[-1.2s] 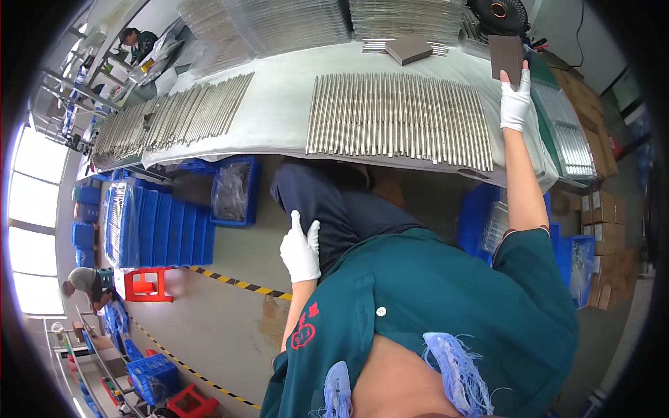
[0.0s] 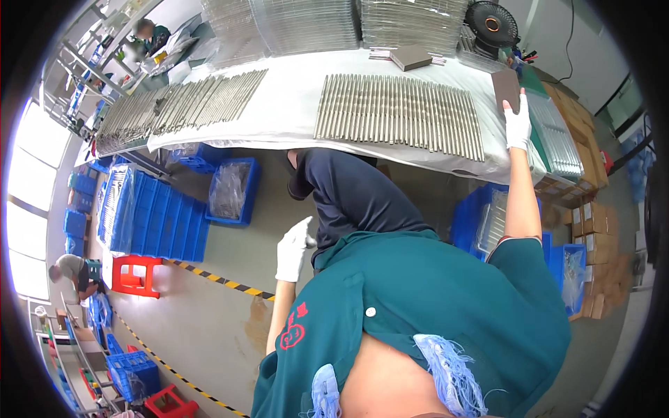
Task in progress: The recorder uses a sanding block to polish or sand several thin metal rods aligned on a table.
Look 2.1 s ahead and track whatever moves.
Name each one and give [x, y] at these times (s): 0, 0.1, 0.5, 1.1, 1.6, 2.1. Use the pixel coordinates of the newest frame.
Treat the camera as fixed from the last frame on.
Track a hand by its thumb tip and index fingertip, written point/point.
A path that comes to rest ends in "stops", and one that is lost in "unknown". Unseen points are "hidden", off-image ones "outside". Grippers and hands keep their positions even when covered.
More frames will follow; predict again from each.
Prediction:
brown sanding block: [506, 91] [507, 92] [498, 98] [507, 62] [492, 65] [492, 67]
left hand: [303, 225]/[310, 218] [306, 204]/[317, 207] [434, 176]/[440, 187] [395, 171]/[409, 169] [339, 172]/[318, 121] [341, 177]/[329, 126]
right hand: [503, 99]/[522, 86] [504, 101]/[523, 88] [497, 110]/[514, 95] [504, 75]/[526, 63] [491, 75]/[508, 63] [491, 77]/[508, 65]

